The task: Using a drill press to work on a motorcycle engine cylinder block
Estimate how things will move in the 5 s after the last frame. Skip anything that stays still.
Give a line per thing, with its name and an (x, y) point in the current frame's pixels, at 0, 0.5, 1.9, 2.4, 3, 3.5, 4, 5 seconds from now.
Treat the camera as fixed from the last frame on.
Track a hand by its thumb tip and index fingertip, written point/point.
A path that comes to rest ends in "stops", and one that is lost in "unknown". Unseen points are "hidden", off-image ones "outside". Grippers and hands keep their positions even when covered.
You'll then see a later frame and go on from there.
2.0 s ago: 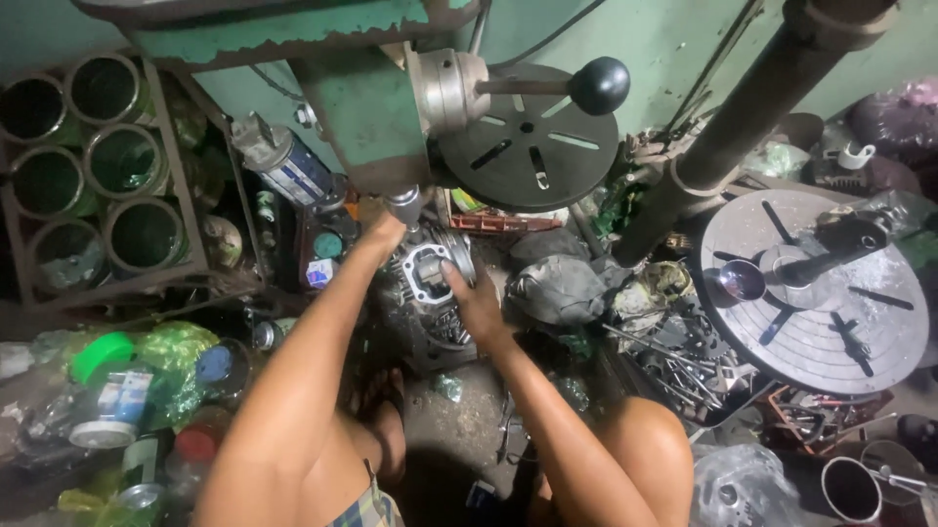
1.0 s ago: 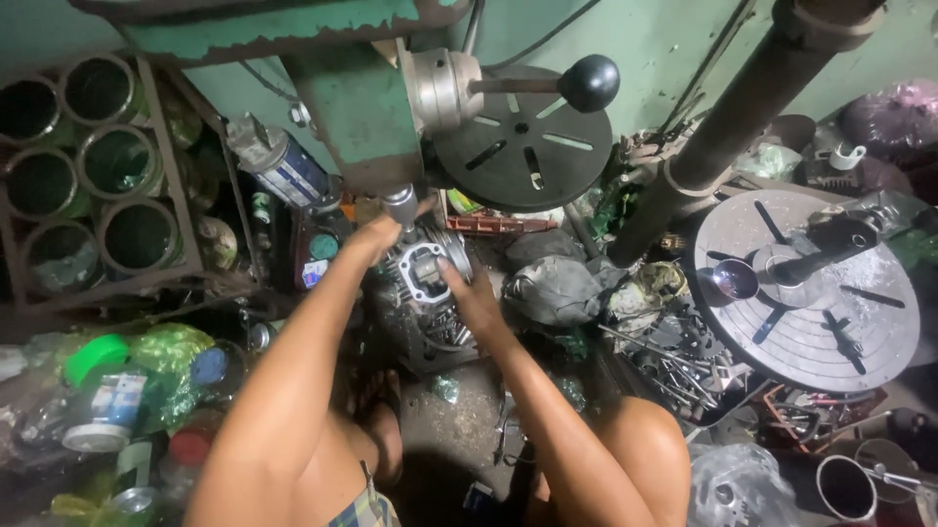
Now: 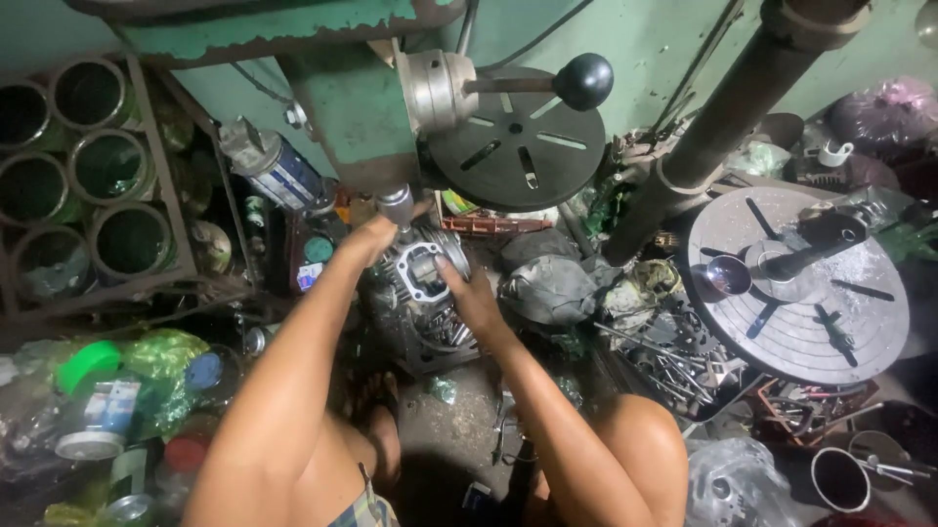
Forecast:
left hand: (434, 195)/(410, 194) (416, 206)/(406, 209) (427, 178)/(412, 191) (430, 199)/(412, 206) (419, 199)/(400, 209) (433, 192)/(407, 204) (446, 188)/(416, 203) (431, 189)/(413, 197)
right hand: (423, 248)/(454, 245) (415, 257)/(445, 252) (413, 253)/(451, 253) (418, 256)/(451, 252) (429, 261)/(462, 262) (418, 256)/(452, 255) stops

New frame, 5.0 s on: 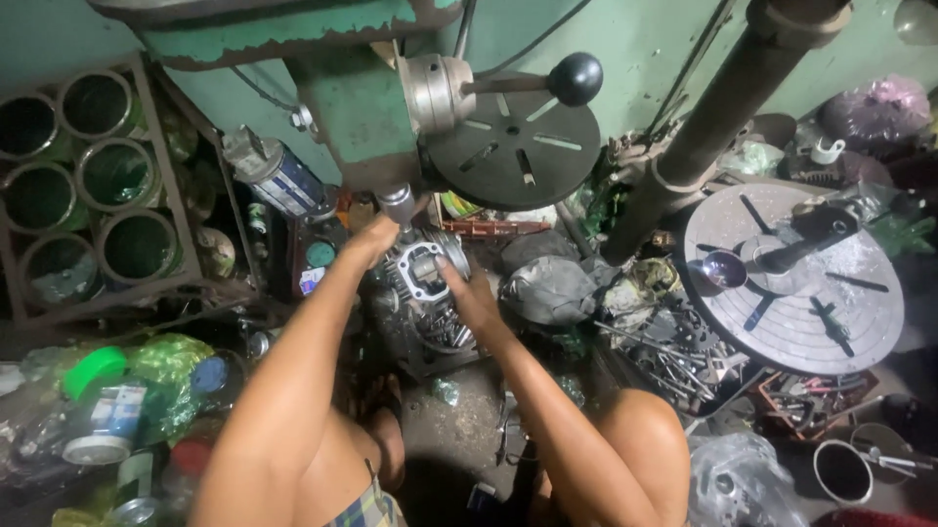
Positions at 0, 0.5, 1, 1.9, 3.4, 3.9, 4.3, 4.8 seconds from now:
left hand: (432, 189)/(415, 198) (411, 222)/(412, 212) (415, 228)/(412, 230) (436, 203)/(404, 204) (432, 200)/(403, 211) (430, 197)/(406, 209) (437, 197)/(410, 209) (430, 200)/(409, 209)
right hand: (423, 247)/(457, 251) (451, 255)/(481, 260) (433, 257)/(467, 262) (455, 247)/(480, 254) (447, 250)/(474, 254) (443, 245)/(471, 250) stops

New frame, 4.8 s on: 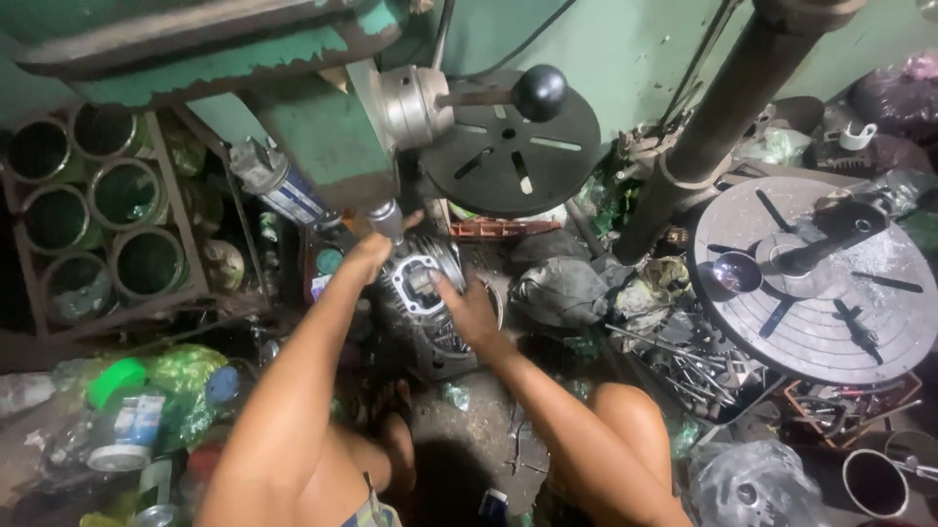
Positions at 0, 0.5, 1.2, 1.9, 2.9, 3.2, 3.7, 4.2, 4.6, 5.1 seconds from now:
silver finned engine cylinder block: (422, 280) (425, 277) (425, 277) (425, 277) (438, 284) (447, 288) (461, 282) stops
left hand: (421, 210)/(404, 219) (424, 210)/(404, 220) (426, 209)/(403, 213) (425, 206)/(407, 214) (362, 226)/(364, 222) (494, 284)/(485, 267) (745, 299)/(745, 269) (742, 295)/(723, 277) (740, 296)/(725, 277) (756, 290)/(745, 268)
right hand: (420, 264)/(454, 265) (429, 270)/(467, 267) (426, 263)/(462, 265) (423, 267)/(466, 266) (417, 267)/(450, 270) (456, 270)/(470, 280) (473, 283)/(488, 283) (476, 280)/(494, 278) (479, 282)/(492, 282) (471, 279)/(486, 280)

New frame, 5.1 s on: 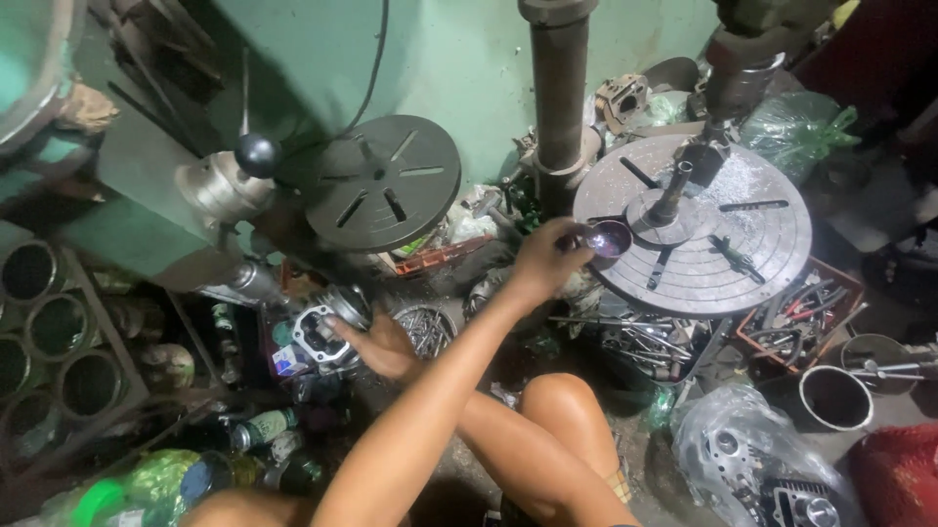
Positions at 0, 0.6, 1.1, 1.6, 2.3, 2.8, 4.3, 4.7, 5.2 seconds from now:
silver finned engine cylinder block: (327, 328) (321, 330) (312, 333) (299, 335) (325, 327) stops
left hand: (596, 253)/(590, 236) (269, 364)/(263, 357) (262, 331)/(293, 327) (243, 324)/(285, 318) (319, 259)/(310, 270) (300, 256)/(303, 268) stops
right hand: (325, 318)/(370, 313) (324, 321)/(370, 309) (304, 326)/(359, 313) (267, 331)/(332, 313) (286, 320)/(347, 309) (293, 316)/(350, 302) (287, 311)/(345, 302) (275, 318)/(336, 306) (287, 314)/(343, 304)

